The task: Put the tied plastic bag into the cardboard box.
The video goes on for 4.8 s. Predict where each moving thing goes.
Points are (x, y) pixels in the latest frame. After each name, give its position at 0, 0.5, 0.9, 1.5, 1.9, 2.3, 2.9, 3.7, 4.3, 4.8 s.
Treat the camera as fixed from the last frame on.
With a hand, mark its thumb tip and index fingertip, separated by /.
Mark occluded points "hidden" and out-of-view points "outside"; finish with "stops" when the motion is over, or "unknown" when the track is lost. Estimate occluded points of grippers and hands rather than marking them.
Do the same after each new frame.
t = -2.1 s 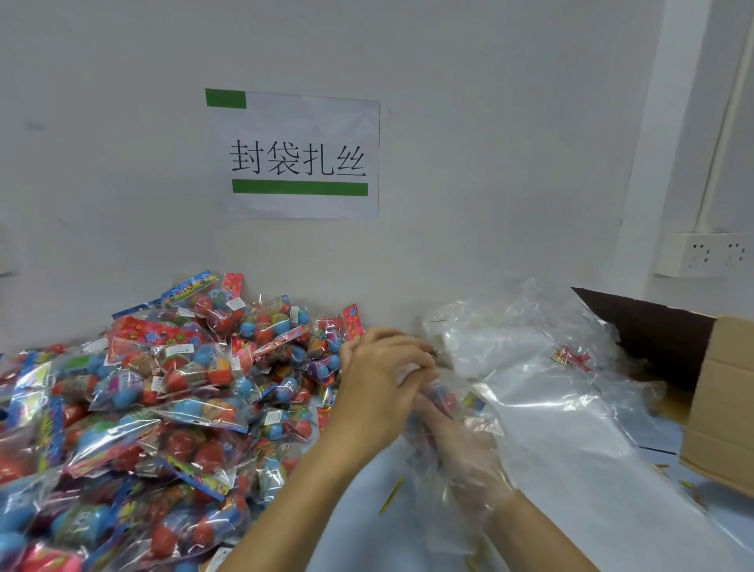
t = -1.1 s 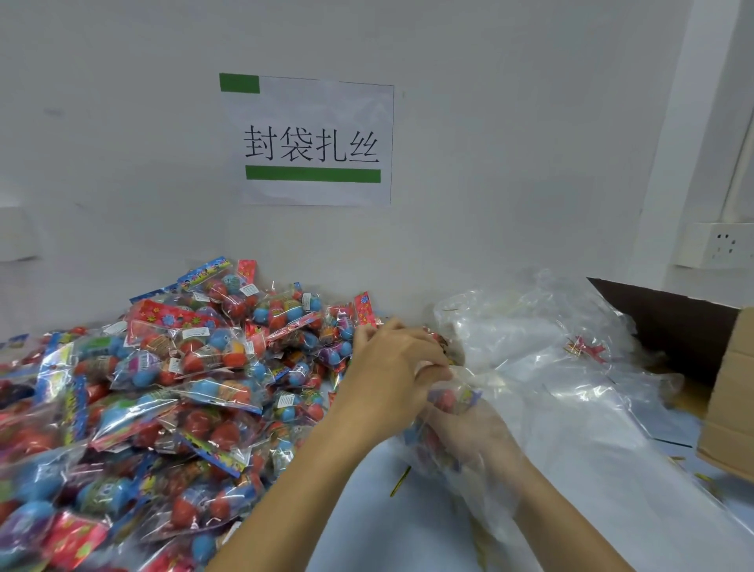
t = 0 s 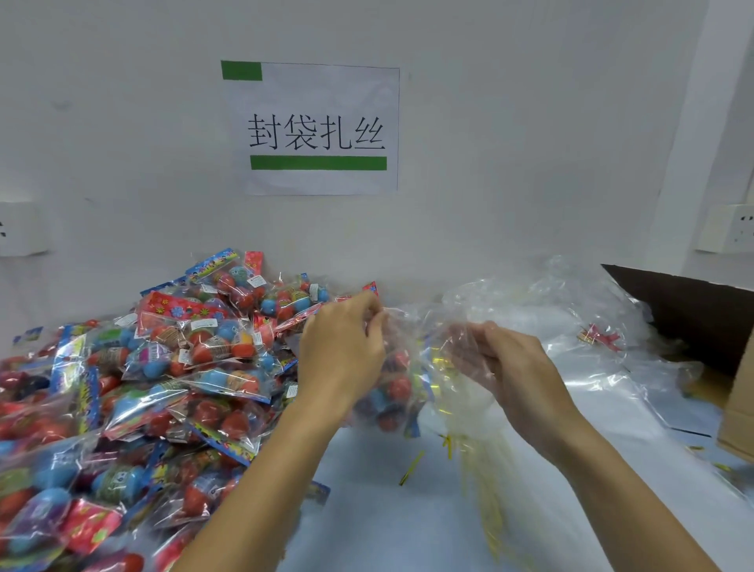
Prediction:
clear plastic bag: (406, 375) (395, 376) (401, 401) (401, 412) (394, 409) (396, 416) (398, 420) (394, 420) stops
bunch of toy egg packets: (389, 392) (384, 394) (392, 425) (377, 432) (374, 429) (361, 428) (380, 431) (376, 429) (373, 422) (373, 422)
left hand: (379, 308)/(381, 316) (370, 313)/(375, 325) (385, 338)/(387, 350) (393, 346)/(399, 354) (376, 335)/(381, 327) (368, 370)/(374, 376) (357, 425)/(380, 390) (391, 385)/(375, 359) (341, 336)/(334, 347) (301, 309)/(305, 336)
right hand: (477, 328)/(442, 332) (418, 389)/(420, 390) (405, 427)/(411, 411) (384, 446)/(389, 442) (387, 467)/(363, 425) (378, 463)/(351, 405) (411, 441)/(421, 465) (510, 343)/(512, 363) (463, 323)/(468, 338) (391, 307)/(392, 304)

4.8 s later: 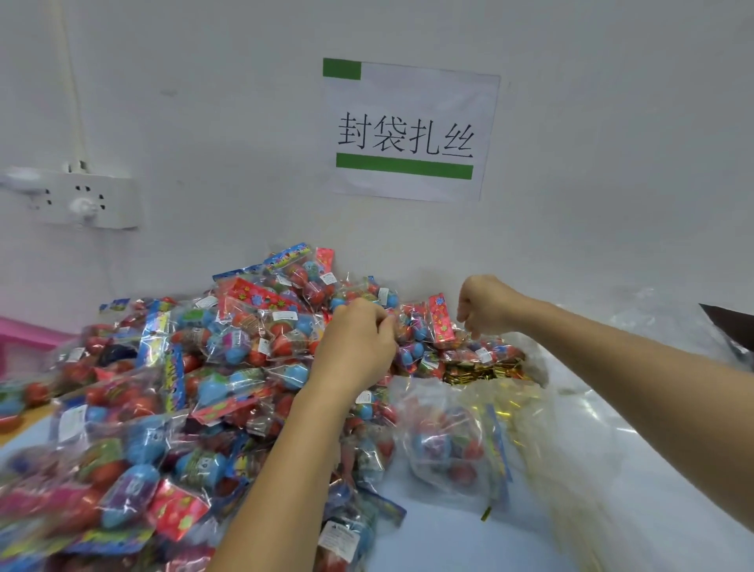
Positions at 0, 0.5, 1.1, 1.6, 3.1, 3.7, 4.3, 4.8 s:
toy egg packet with red header: (424, 323) (419, 318) (444, 300) (435, 278) (394, 303) (415, 290) (461, 292) (463, 311)
toy egg packet with red header: hidden hidden hidden hidden (499, 306) (446, 299) (487, 291) (482, 297)
left hand: (388, 313)/(387, 342) (378, 310)/(389, 304) (386, 310)/(404, 309) (462, 317)/(438, 280) (387, 281)/(392, 284) (413, 275)/(422, 286) (463, 290)/(451, 288) (449, 267)/(462, 283)
right hand: (467, 322)/(467, 319) (410, 334)/(441, 326) (466, 314)/(477, 308) (457, 299)/(455, 306) (513, 301)/(521, 321) (450, 317)/(442, 315) (466, 287)/(444, 305) (455, 301)/(447, 303)

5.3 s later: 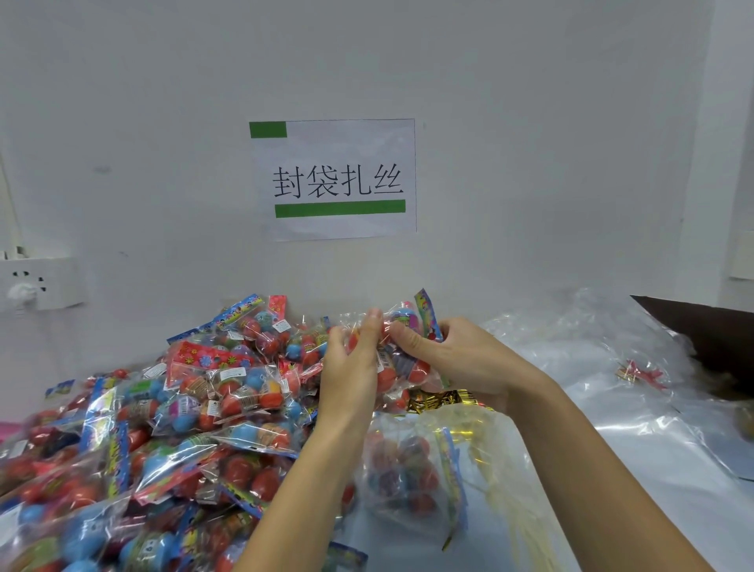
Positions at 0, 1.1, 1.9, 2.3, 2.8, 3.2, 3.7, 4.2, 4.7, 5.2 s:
clear plastic bag: (424, 474) (424, 474) (424, 474) (420, 470) (436, 453) (439, 463) (439, 460) (442, 464) (448, 470) (447, 471)
bunch of toy egg packets: (408, 474) (408, 474) (408, 474) (408, 474) (418, 486) (427, 497) (422, 491) (419, 495) (424, 498) (429, 501)
toy egg packet with red header: (389, 348) (397, 352) (570, 352) (580, 382) (549, 397) (534, 409) (536, 407) (530, 437) (519, 428) (507, 433)
toy egg packet with red header: (411, 336) (418, 342) (592, 350) (604, 376) (570, 389) (555, 399) (557, 397) (545, 421) (540, 416) (526, 421)
left hand: (378, 300)/(378, 320) (391, 304)/(384, 324) (484, 368)/(483, 372) (515, 422)/(491, 429) (454, 354)/(442, 369) (429, 397)/(470, 363) (447, 367)/(436, 403) (434, 402)/(459, 368) (458, 442)/(515, 386) (459, 406)/(498, 358)
right hand: (390, 324)/(389, 358) (393, 338)/(384, 345) (575, 342)/(552, 336) (578, 367)/(563, 369) (555, 382)/(528, 377) (543, 396)/(509, 390) (545, 395)/(513, 386) (533, 422)/(494, 409) (513, 411)/(502, 418) (488, 426)/(504, 423)

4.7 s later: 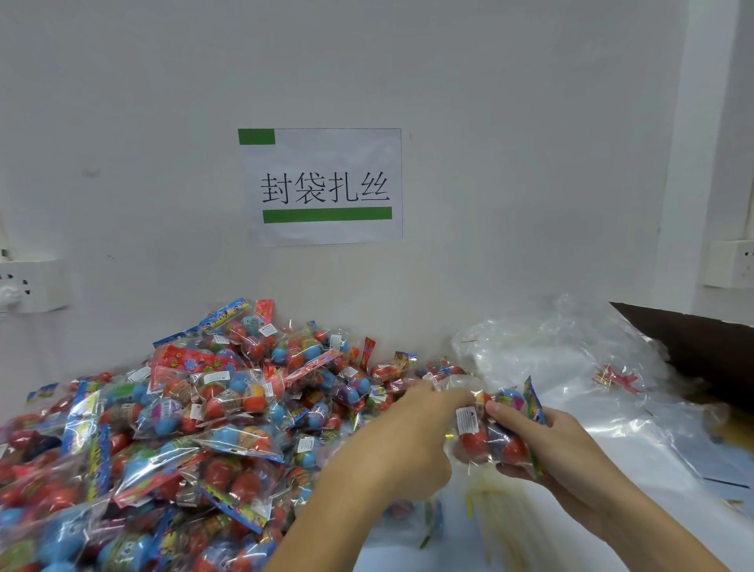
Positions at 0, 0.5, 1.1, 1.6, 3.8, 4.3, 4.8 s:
clear plastic bag: (424, 472) (424, 473) (426, 457) (413, 465) (345, 447) (346, 442) (388, 434)
bunch of toy egg packets: (399, 499) (404, 502) (395, 496) (388, 491) hidden hidden (380, 468)
toy egg packet with red header: (492, 430) (482, 436) (490, 435) (467, 436) hidden hidden (386, 429)
toy egg packet with red header: (512, 419) (500, 424) (505, 423) (489, 427) hidden hidden hidden
left hand: (433, 444)/(489, 390) (434, 410)/(473, 363) (465, 439)/(457, 437) (444, 430)/(451, 360) (464, 371)/(456, 400) (463, 366)/(459, 389) (417, 338)/(428, 356)
right hand: (486, 414)/(478, 421) (464, 429)/(479, 426) (465, 414)/(473, 437) (457, 424)/(461, 439) unknown

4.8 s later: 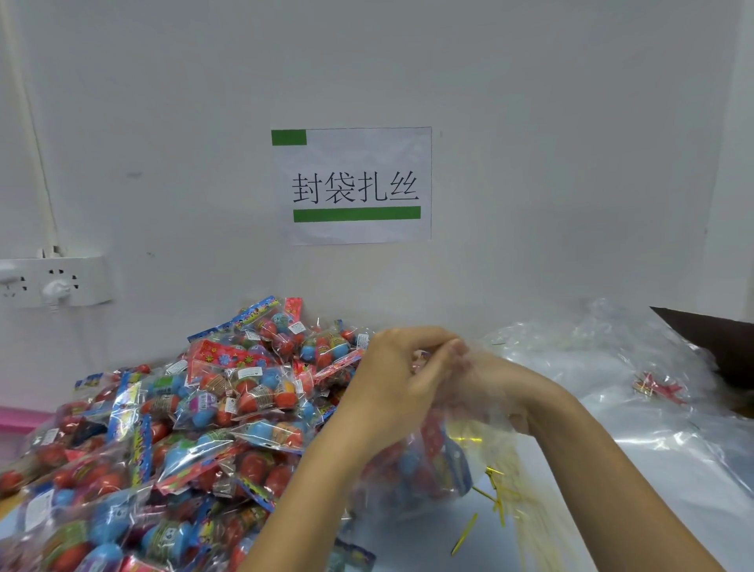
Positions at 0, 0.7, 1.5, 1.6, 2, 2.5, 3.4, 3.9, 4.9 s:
clear plastic bag: (424, 436) (401, 438) (424, 401) (431, 433) (428, 421) (431, 427) (433, 444) (436, 460) (433, 457)
bunch of toy egg packets: (415, 469) (399, 501) (427, 455) (435, 493) (433, 481) (433, 483) (433, 494) stops
toy egg packet with red header: (418, 430) (389, 456) (424, 422) (431, 451) (429, 445) (430, 445) (430, 458) hidden hidden
left hand: (453, 340)/(464, 359) (351, 317)/(370, 324) (348, 320)/(367, 329) (364, 340)/(379, 350) (357, 336)/(372, 342) (361, 363)/(415, 352) (410, 334)/(386, 379) (416, 364)/(391, 400) (399, 334)/(386, 375)
right hand: (427, 381)/(415, 374) (488, 361)/(459, 346) (489, 345)/(486, 347) (489, 364)/(488, 364) (492, 362)/(494, 356) (440, 337)/(430, 366) (435, 383)/(451, 400) (424, 445)/(398, 431) (423, 423)/(415, 420)

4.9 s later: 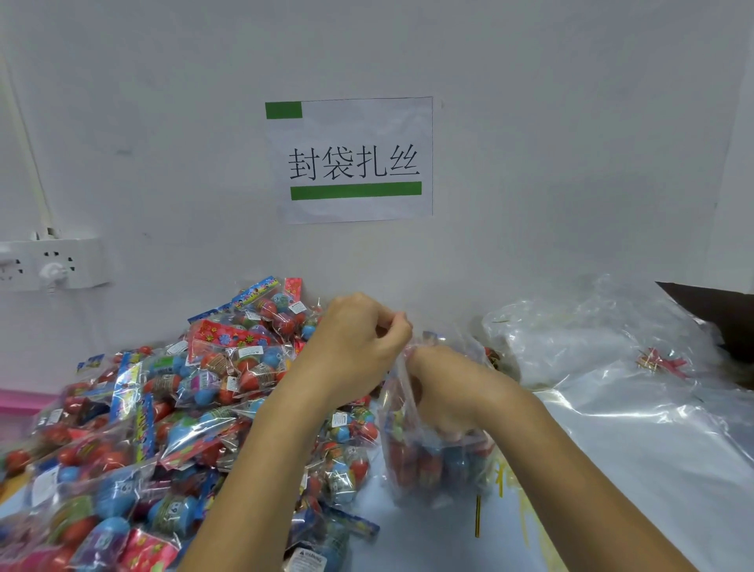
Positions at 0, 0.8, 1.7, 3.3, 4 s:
clear plastic bag: (436, 430) (433, 428) (438, 430) (424, 411) (429, 412)
bunch of toy egg packets: (436, 469) (431, 473) (436, 472) (421, 459) (427, 456)
left hand: (401, 309)/(387, 351) (400, 317)/(381, 358) (401, 315)/(390, 349) (405, 310)/(413, 323) (384, 312)/(409, 291)
right hand: (425, 398)/(418, 395) (403, 421)/(415, 422) (422, 382)/(417, 387) (426, 389)/(411, 382) (433, 287)/(420, 299)

